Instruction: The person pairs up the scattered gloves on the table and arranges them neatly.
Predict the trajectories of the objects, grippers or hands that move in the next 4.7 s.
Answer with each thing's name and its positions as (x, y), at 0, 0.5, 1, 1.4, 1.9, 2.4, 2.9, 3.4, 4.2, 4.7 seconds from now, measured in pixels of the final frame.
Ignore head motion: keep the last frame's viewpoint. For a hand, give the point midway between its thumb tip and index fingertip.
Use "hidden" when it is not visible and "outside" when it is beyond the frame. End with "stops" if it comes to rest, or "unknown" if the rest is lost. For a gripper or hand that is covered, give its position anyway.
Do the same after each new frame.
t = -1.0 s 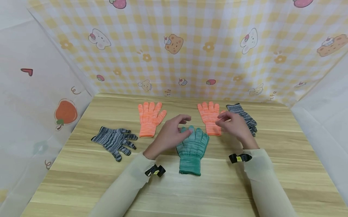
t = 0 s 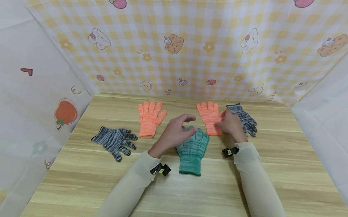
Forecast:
orange knit glove: (210, 118) (211, 119) (210, 118) (209, 115) (205, 116) (201, 119) (202, 119) (204, 119) (207, 123) (209, 126)
right hand: (217, 121) (217, 120) (218, 116) (217, 113) (211, 114) (207, 118) (207, 118) (216, 108) (216, 113) (218, 112)

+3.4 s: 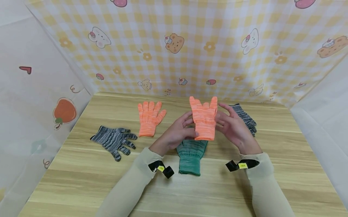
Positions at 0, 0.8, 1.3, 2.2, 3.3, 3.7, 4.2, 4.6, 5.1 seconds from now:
orange knit glove: (204, 119) (207, 123) (209, 126) (213, 129) (227, 150) (228, 154) stops
left hand: (196, 122) (198, 125) (199, 127) (203, 132) (216, 153) (217, 156) stops
right hand: (216, 108) (216, 113) (218, 112) (223, 116) (235, 133) (236, 138) stops

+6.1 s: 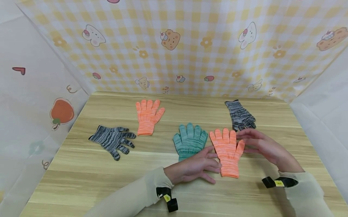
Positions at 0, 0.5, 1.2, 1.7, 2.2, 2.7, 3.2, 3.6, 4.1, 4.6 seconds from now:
left hand: (217, 156) (216, 156) (215, 157) (211, 151) (197, 135) (171, 122) (144, 108) (139, 109) (139, 114) (138, 116)
right hand: (239, 137) (241, 138) (246, 137) (246, 133) (239, 126) (228, 121) (214, 117) (196, 113) (176, 111) (166, 107)

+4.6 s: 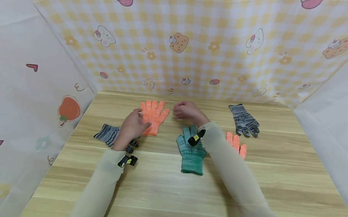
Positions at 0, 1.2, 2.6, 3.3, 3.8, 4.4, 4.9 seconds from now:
orange knit glove: (153, 118) (162, 122) (166, 123) (166, 119) (168, 119) (176, 121) (182, 123)
left hand: (143, 116) (154, 125) (161, 124) (163, 119) (163, 119) (169, 122) (175, 125)
right hand: (172, 108) (171, 112) (172, 115) (164, 107) (170, 107) (182, 108) (188, 109)

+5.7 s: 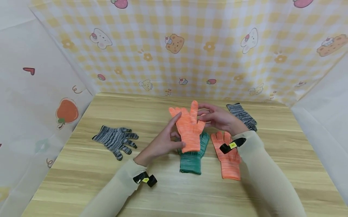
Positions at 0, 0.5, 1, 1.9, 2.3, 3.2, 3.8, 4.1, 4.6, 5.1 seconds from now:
orange knit glove: (189, 128) (197, 131) (207, 135) (225, 147) (229, 149) (230, 152) stops
left hand: (181, 128) (185, 126) (191, 129) (211, 142) (216, 144) (218, 147) stops
right hand: (195, 112) (205, 116) (214, 120) (232, 129) (235, 130) (236, 134) (237, 134) (237, 135) (237, 135) (240, 135)

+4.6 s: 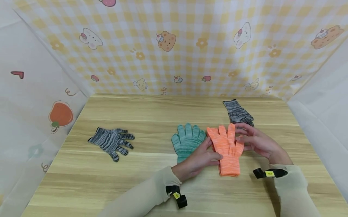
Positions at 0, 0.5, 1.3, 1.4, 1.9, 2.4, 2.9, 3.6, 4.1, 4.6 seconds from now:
left hand: (217, 145) (217, 145) (218, 147) (218, 148) (217, 148) (217, 149) (217, 149) (226, 170) stops
right hand: (233, 132) (236, 132) (235, 133) (235, 133) (236, 134) (236, 136) (235, 141) stops

